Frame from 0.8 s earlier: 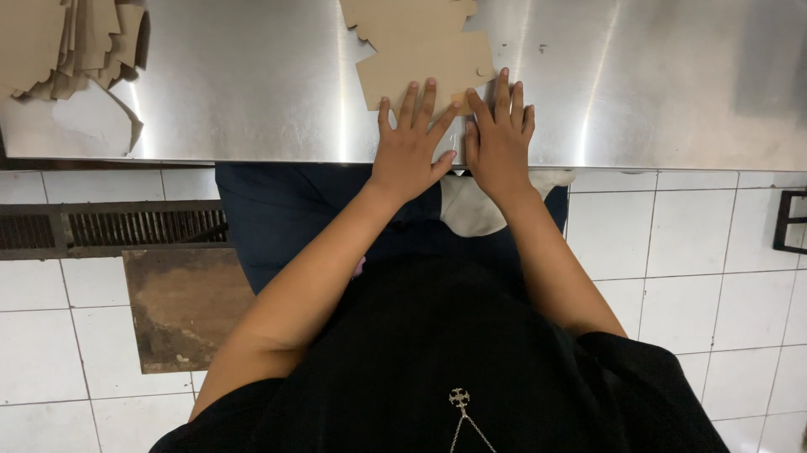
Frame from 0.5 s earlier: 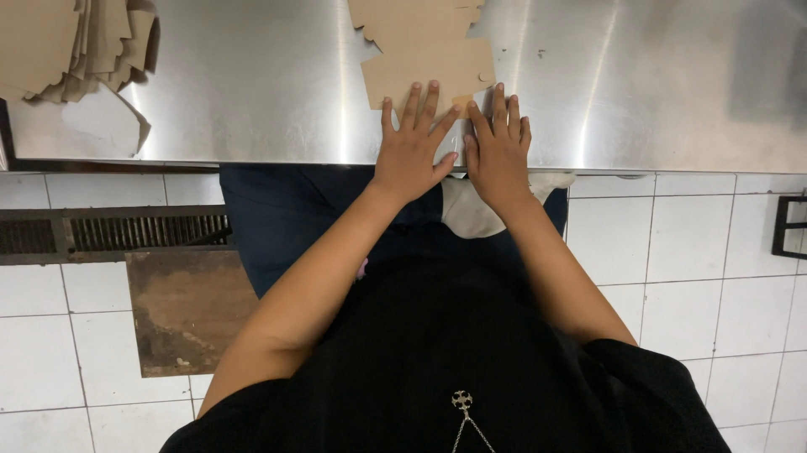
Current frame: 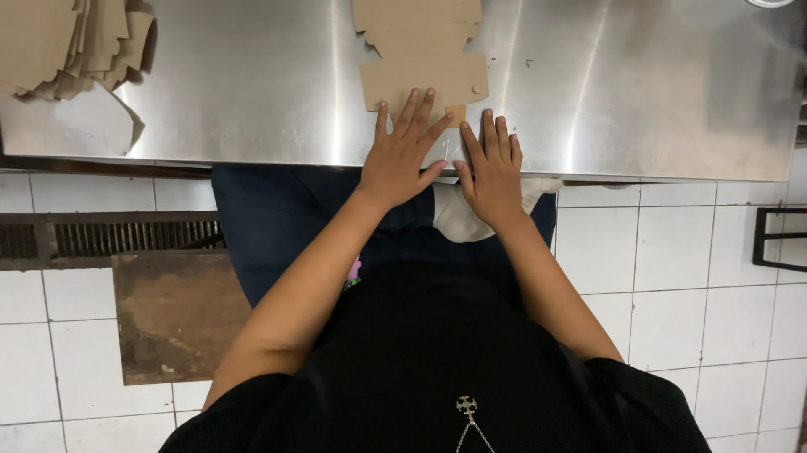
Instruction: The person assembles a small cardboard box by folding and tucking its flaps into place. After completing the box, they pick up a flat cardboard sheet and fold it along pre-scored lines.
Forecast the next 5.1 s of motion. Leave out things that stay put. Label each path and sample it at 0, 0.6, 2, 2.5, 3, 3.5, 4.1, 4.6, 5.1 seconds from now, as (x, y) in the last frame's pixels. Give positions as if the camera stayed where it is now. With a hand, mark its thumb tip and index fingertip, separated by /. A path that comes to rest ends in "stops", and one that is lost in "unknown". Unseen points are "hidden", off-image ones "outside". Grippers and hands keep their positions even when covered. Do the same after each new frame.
flat brown die-cut cardboard box blank: (421, 52) (421, 64) (433, 84) (394, 73) (385, 120) (382, 108) stops
left hand: (448, 160)/(454, 112) (396, 179)/(410, 139) (389, 136)/(404, 112) (418, 161)/(422, 139) (449, 142)/(449, 107) (445, 126)/(441, 95) (446, 124)/(440, 90) stops
right hand: (454, 160)/(462, 123) (440, 183)/(461, 128) (459, 134)/(464, 140) (458, 91)/(485, 69) (439, 60)/(479, 34) (449, 90)/(442, 59) (459, 152)/(461, 118) (440, 176)/(453, 134) (428, 163)/(451, 112)

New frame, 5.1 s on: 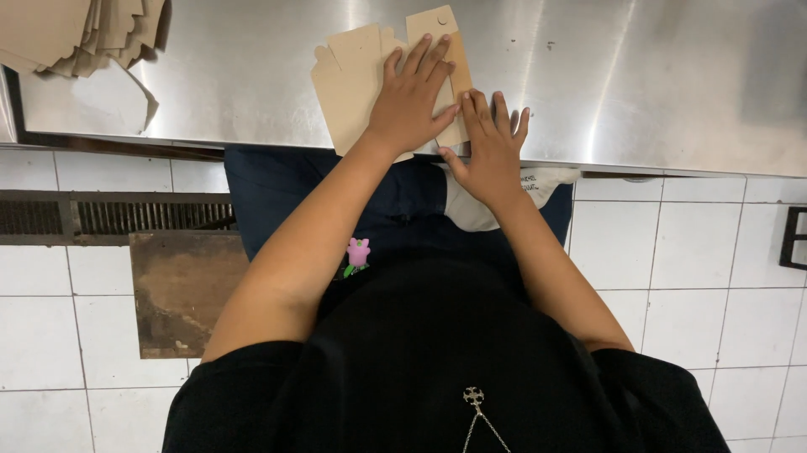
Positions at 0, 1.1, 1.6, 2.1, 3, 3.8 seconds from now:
flat brown die-cut cardboard box blank: (390, 84) (388, 90) (390, 112) (382, 96) (392, 82) (389, 82)
right hand: (438, 146)/(464, 93) (441, 116)/(464, 65) (444, 152)/(476, 104) (442, 86)/(455, 47) (458, 143)/(475, 104) (447, 100)/(464, 62)

